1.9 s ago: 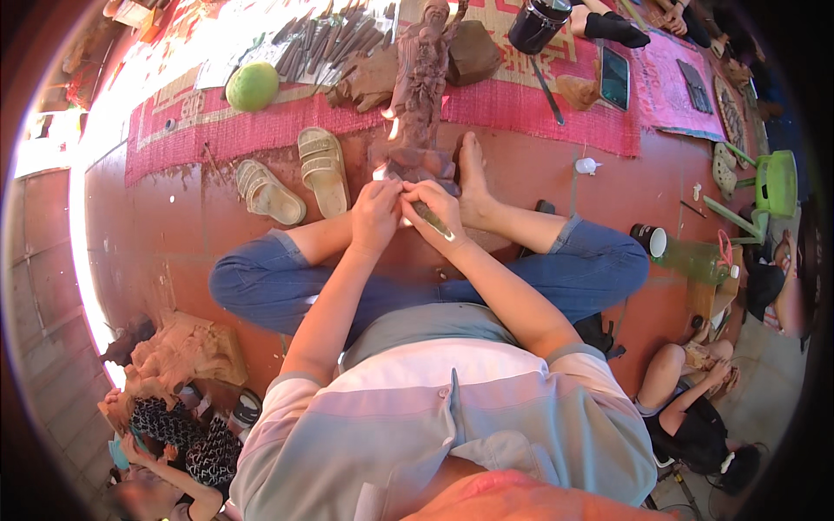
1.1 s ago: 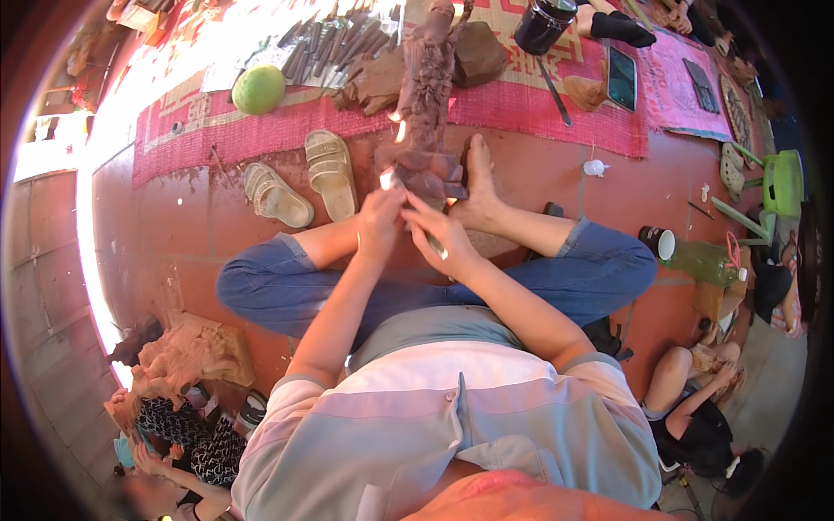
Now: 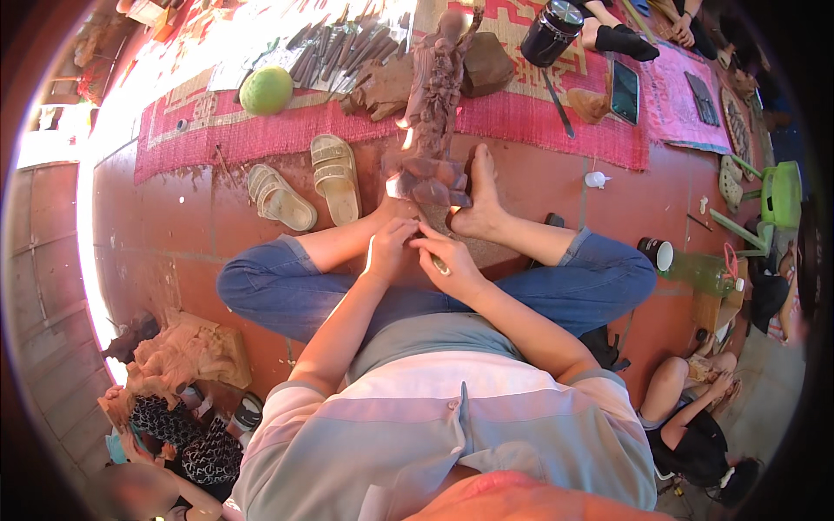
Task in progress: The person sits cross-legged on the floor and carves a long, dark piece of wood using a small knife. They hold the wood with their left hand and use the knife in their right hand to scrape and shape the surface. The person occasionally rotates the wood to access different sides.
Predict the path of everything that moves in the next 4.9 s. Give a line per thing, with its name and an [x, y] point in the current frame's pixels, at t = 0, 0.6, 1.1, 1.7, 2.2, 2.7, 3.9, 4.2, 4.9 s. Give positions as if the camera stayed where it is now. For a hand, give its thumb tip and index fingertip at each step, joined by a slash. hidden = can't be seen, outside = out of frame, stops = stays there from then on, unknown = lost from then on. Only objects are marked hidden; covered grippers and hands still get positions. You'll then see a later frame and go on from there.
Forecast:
small metal carving knife: [431, 255] [421, 250] [425, 252] [431, 246] [427, 234] [435, 252] [430, 244] [429, 238] [426, 235]
left hand: [407, 233]/[409, 222] [401, 221]/[401, 208] [406, 223]/[405, 208] [411, 223]/[410, 211] [405, 216]/[409, 202] [408, 224]/[413, 209] [403, 217]/[410, 206] [406, 213]/[411, 203] [403, 208]/[408, 195]
right hand: [420, 251]/[410, 237] [412, 245]/[400, 238] [413, 246]/[402, 243] [418, 247]/[409, 241] [418, 236]/[408, 224] [422, 246]/[414, 224] [420, 237]/[411, 219] [420, 233]/[411, 213] [416, 230]/[410, 209]

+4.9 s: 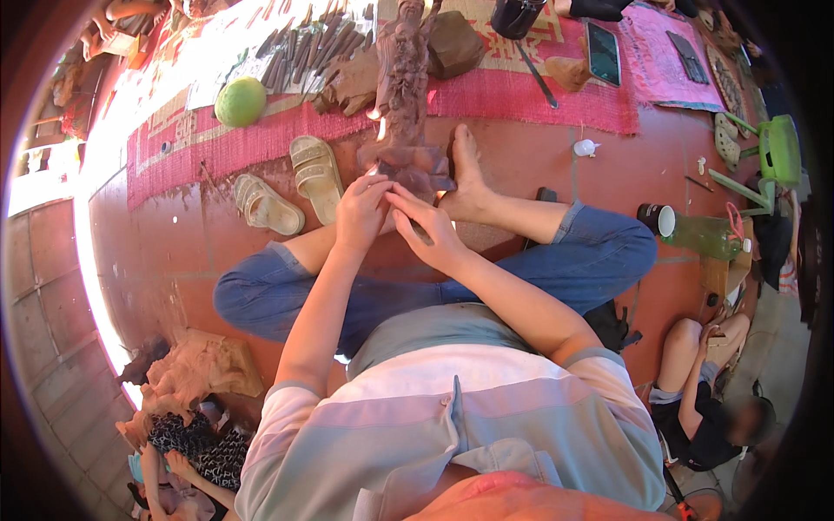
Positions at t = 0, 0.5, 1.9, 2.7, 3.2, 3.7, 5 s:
small metal carving knife: [413, 224] [414, 231] [409, 235] [411, 228] [412, 227] [416, 242] [413, 240]
left hand: [387, 199]/[390, 186] [390, 204]/[393, 192] [384, 210]/[387, 196] [387, 205]/[387, 192] [391, 210]/[389, 197] [390, 222]/[391, 211] [391, 210]/[392, 199]
right hand: [400, 220]/[392, 199] [402, 223]/[393, 202] [397, 230]/[385, 216] [395, 224]/[390, 203] [401, 228]/[390, 211] [399, 241]/[388, 227] [402, 237]/[391, 219]

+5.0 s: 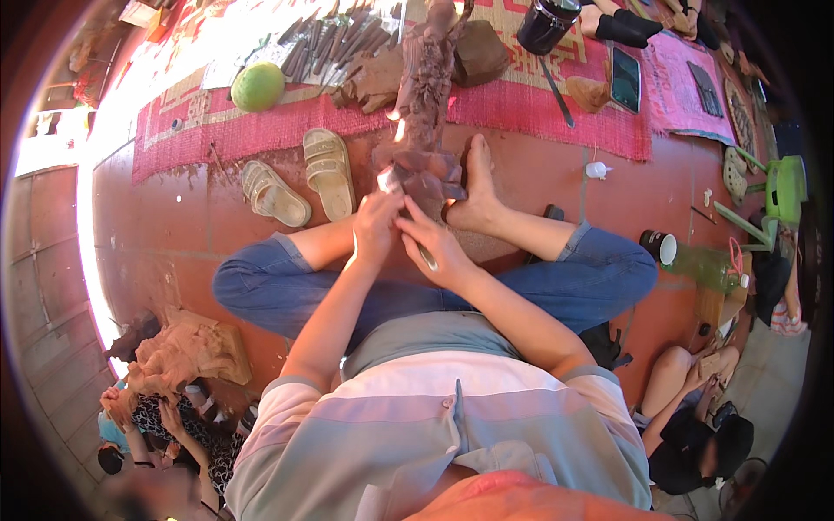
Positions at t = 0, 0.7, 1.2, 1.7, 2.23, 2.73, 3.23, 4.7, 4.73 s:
small metal carving knife: [418, 245] [434, 231] [426, 218] [436, 231] [440, 222] [442, 216] [446, 204] [436, 209] [436, 207]
left hand: [399, 212]/[401, 202] [409, 207]/[407, 190] [406, 204]/[405, 189] [414, 212]/[412, 193] [414, 208]/[411, 193] [420, 207]/[414, 192] [417, 200]/[412, 186] stops
right hand: [408, 240]/[399, 222] [418, 219]/[406, 210] [416, 218]/[405, 210] [422, 221]/[413, 212] [425, 218]/[414, 209] [427, 210]/[415, 204] [430, 203]/[417, 200] [421, 209]/[412, 204] [420, 208]/[411, 203]

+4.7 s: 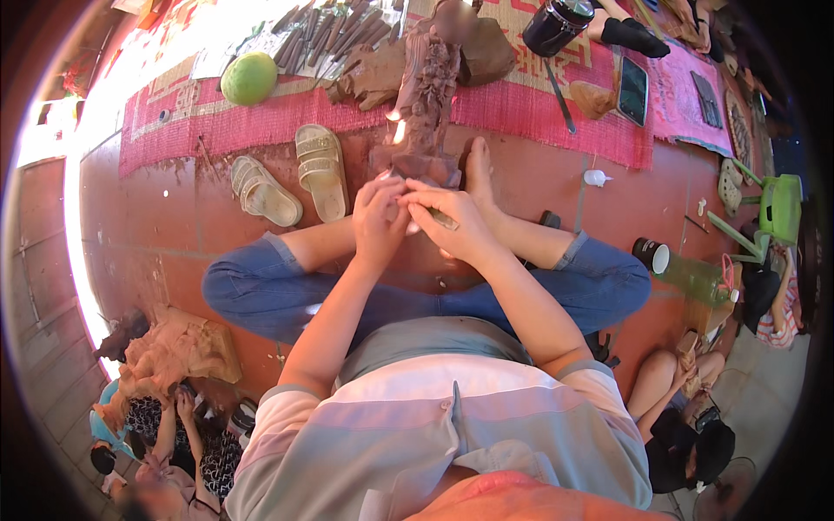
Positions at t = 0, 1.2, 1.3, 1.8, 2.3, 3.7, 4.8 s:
small metal carving knife: [434, 214] [445, 226] [446, 224] [451, 209] [449, 223] [441, 215] [457, 220]
left hand: [410, 206]/[403, 190] [415, 210]/[413, 193] [419, 216]/[416, 197] [423, 206]/[420, 190] [421, 212]/[419, 196] [416, 208]/[414, 193] [427, 208]/[422, 193]
right hand: [418, 216]/[409, 209] [427, 221]/[416, 212] [428, 222]/[417, 214] [434, 208]/[422, 203] [433, 223]/[422, 211] [424, 211]/[412, 206] [435, 215]/[425, 208]

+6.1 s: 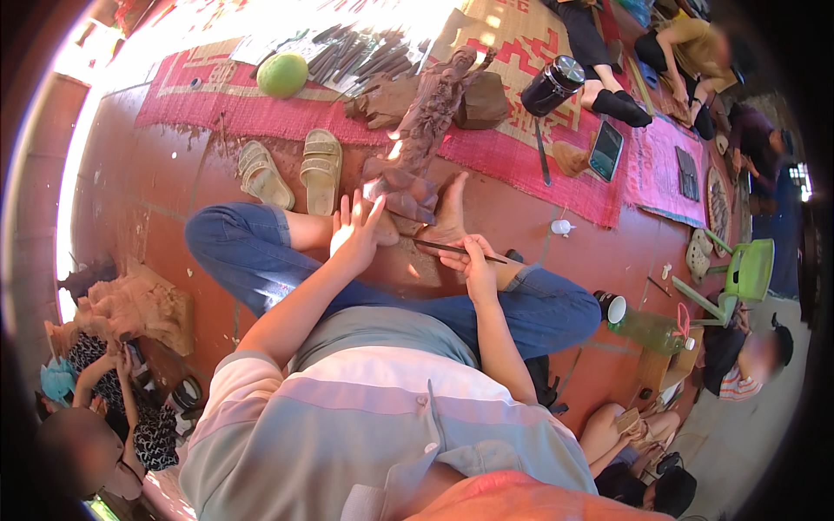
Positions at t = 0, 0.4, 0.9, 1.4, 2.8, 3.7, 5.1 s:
small metal carving knife: [450, 249] [428, 232] [415, 228] [410, 249] [410, 244] [408, 238] [403, 241]
left hand: [371, 241]/[382, 199] [387, 235]/[389, 215] [395, 221]/[395, 207] [392, 230]/[394, 210] [392, 231]/[395, 212] [391, 225]/[392, 206] [389, 227]/[388, 208]
right hand: [469, 238]/[459, 241] [414, 223]/[416, 220] [401, 223]/[401, 216] [395, 237]/[390, 226] [397, 234]/[402, 230] [394, 232]/[391, 223] [390, 233]/[387, 226]

